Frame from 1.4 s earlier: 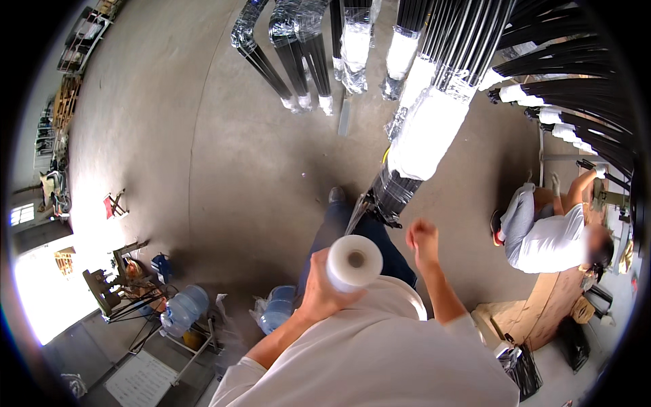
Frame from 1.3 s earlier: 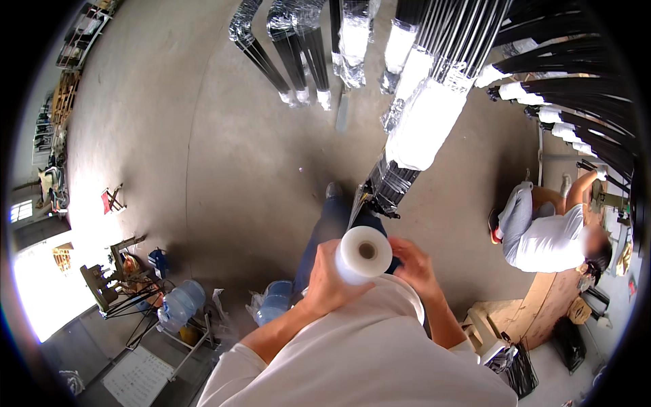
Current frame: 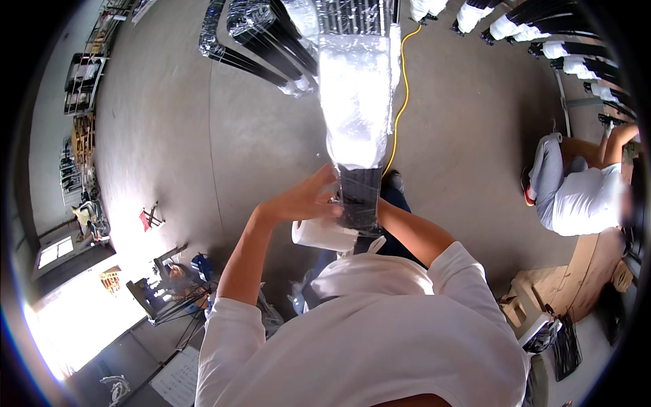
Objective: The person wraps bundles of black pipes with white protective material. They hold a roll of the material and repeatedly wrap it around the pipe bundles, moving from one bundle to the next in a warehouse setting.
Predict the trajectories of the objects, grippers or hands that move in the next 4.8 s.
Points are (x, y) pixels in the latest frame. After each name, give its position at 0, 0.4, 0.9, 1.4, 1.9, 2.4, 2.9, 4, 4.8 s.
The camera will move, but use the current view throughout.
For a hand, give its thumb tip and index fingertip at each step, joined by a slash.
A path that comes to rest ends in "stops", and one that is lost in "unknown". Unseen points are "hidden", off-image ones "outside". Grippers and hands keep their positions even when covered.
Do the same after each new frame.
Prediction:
roll of clear stretch film: (323, 233) (333, 227) (332, 213) (306, 229) (250, 196) (368, 181) (389, 187) (394, 181) (350, 202)
bundle of bent black pipes: (356, 66) (381, 69) (409, 60) (401, 34) (371, 39) (394, 30) (394, 30) (423, 31) (398, 65)
left hand: (346, 213)/(347, 169) (340, 177)/(353, 165) (330, 227)/(330, 203) (282, 246)/(309, 218) (223, 208)/(249, 183) (334, 194)/(360, 139) (397, 213)/(361, 182) (370, 109)/(390, 117) (365, 209)/(373, 159)
right hand: (321, 211)/(311, 196) (341, 204)/(331, 200) (338, 192)/(329, 179) (364, 126)/(347, 133) (329, 148)/(317, 156) (414, 133)/(392, 119) (369, 222)/(414, 170) (386, 204)/(425, 137) (373, 179)/(365, 174)

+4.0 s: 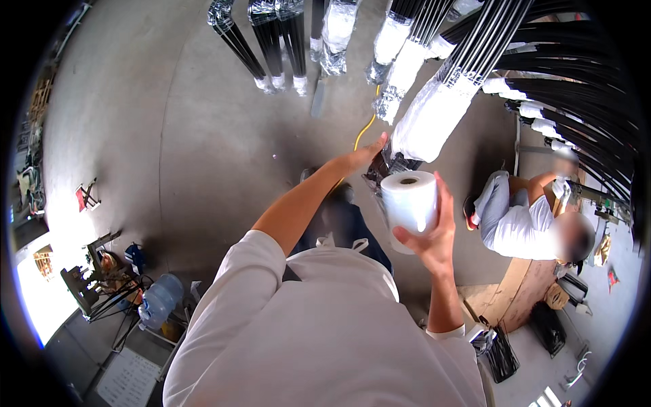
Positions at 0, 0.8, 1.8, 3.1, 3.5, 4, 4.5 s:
roll of clear stretch film: (410, 209) (335, 215) (397, 252) (335, 150) (353, 140) (361, 139) (371, 140)
bundle of bent black pipes: (455, 83) (436, 110) (434, 68) (341, 15) (319, 15) (370, 38) (394, 44)
left hand: (384, 134)/(390, 143) (367, 227)/(371, 179) (378, 198)/(375, 177) (300, 157)/(294, 134) (296, 142)/(298, 132) (325, 167)/(332, 157) (331, 186)/(337, 185)
right hand: (400, 227)/(443, 178) (364, 197)/(350, 189) (414, 275)/(407, 226) (342, 162)/(328, 151) (353, 152)/(362, 135) (354, 148)/(367, 140) (361, 156)/(384, 143)

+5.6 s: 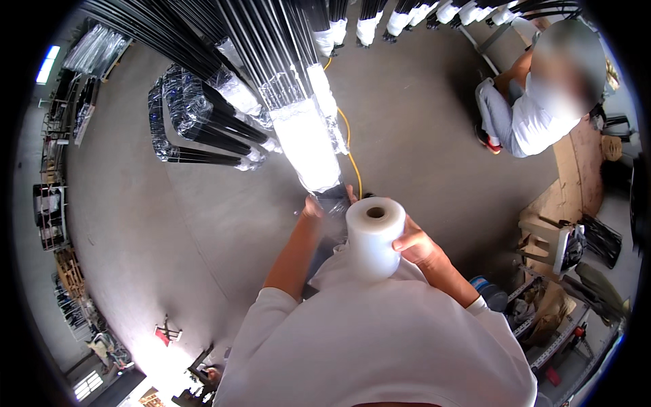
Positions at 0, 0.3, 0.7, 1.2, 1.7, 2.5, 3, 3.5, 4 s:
roll of clear stretch film: (374, 237) (391, 234) (329, 266) (406, 208) (344, 227) (356, 192) (409, 97) (365, 14) (360, 5)
bundle of bent black pipes: (288, 97) (230, 130) (243, 110) (245, 100) (228, 99) (255, 16) outside stops
left hand: (319, 216)/(346, 201) (324, 212)/(357, 194) (332, 209)/(365, 189) (331, 202)/(365, 184) (316, 202)/(347, 182) (324, 144)/(313, 130) (295, 99)/(278, 88) (313, 6)/(279, 0) outside
right hand: (395, 244)/(367, 208) (417, 226)/(376, 208) (373, 297)/(306, 233) (440, 190)/(380, 191) (368, 227)/(336, 207) (374, 189)/(348, 171) (427, 97)/(395, 76) (375, 9)/outside outside

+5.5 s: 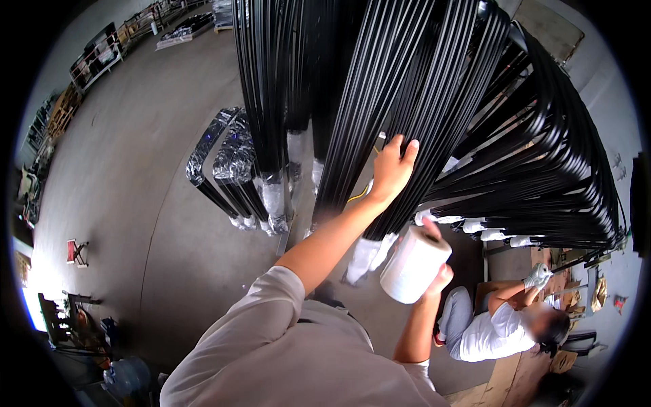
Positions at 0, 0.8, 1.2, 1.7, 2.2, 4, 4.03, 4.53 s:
roll of clear stretch film: (414, 265) (410, 291) (405, 283) (410, 287) (409, 275) (399, 257) (400, 258) (396, 290)
bundle of bent black pipes: (425, 132) (397, 172) (397, 172) (397, 172) (397, 172) (391, 191) (393, 190) (399, 205)
left hand: (417, 143)/(405, 143) (391, 339)/(420, 360) (399, 307)/(422, 305) (390, 290)/(415, 275) (389, 273)/(390, 266) (374, 250)/(371, 232) (380, 254)/(379, 238) (372, 262)/(361, 241)
right hand: (444, 267)/(426, 219) (433, 286)/(410, 272) (426, 274)/(399, 261) (414, 270)/(389, 258) (426, 291)/(408, 266) (421, 249)/(390, 236) (423, 250)/(391, 238) (413, 298)/(398, 271)

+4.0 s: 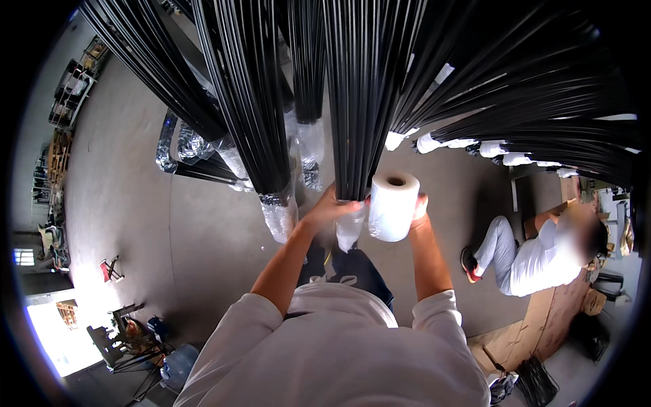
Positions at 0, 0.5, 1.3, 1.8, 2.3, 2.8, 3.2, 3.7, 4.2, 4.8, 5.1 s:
roll of clear stretch film: (393, 206) (387, 252) (353, 288) (363, 276) (381, 256) (365, 276) (368, 249) (370, 226) (371, 206) (357, 210) (323, 241)
bundle of bent black pipes: (359, 122) (368, 142) (377, 153) (358, 126) (348, 130) (349, 140) (379, 146) (410, 109) (431, 132) (402, 143) (407, 133)
left hand: (363, 206)/(363, 184) (346, 222)/(340, 193) (329, 236)/(337, 239) (319, 222)/(321, 223) (308, 213)/(312, 212) (318, 211)/(316, 214) (344, 224)/(350, 225) (347, 211)/(326, 179) (370, 229)/(375, 189) (353, 224)/(373, 202) (305, 253)/(328, 222)
right hand: (422, 192)/(379, 181) (407, 263)/(389, 225) (349, 304)/(379, 261) (339, 286)/(412, 278) (363, 269)/(414, 230) (344, 290)/(411, 268) (371, 219)/(375, 191) (384, 201)/(369, 197) (424, 209)/(423, 192) (378, 261)/(368, 235) (382, 251)/(376, 230)

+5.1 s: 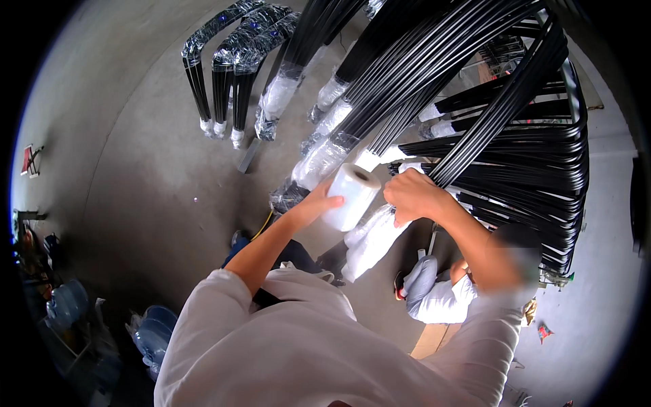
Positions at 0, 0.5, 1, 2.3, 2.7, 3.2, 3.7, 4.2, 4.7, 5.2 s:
roll of clear stretch film: (351, 197) (371, 236) (372, 262) (346, 200) (339, 207) (307, 245) (334, 269) (341, 298) (362, 234) (339, 264)
bundle of bent black pipes: (463, 153) (443, 163) (443, 163) (443, 163) (431, 175) (407, 174) (407, 175) (407, 175) (406, 182) (394, 186)
left hand: (344, 199)/(351, 186) (366, 265)/(362, 214) (359, 245)/(367, 228) (350, 231)/(350, 180) (342, 232)/(341, 188) (311, 274)/(306, 223) (326, 298)/(335, 248) (363, 227)/(365, 201) (366, 238)/(366, 227) (341, 268)/(343, 237)
right hand: (402, 221)/(404, 203) (462, 225)/(462, 217) (376, 273)/(398, 251) (347, 194)/(329, 180) (391, 232)/(377, 210) (375, 220)/(368, 196) (326, 293)/(358, 256) (325, 309)/(365, 286) (363, 238)/(375, 219) (312, 238)/(295, 217)

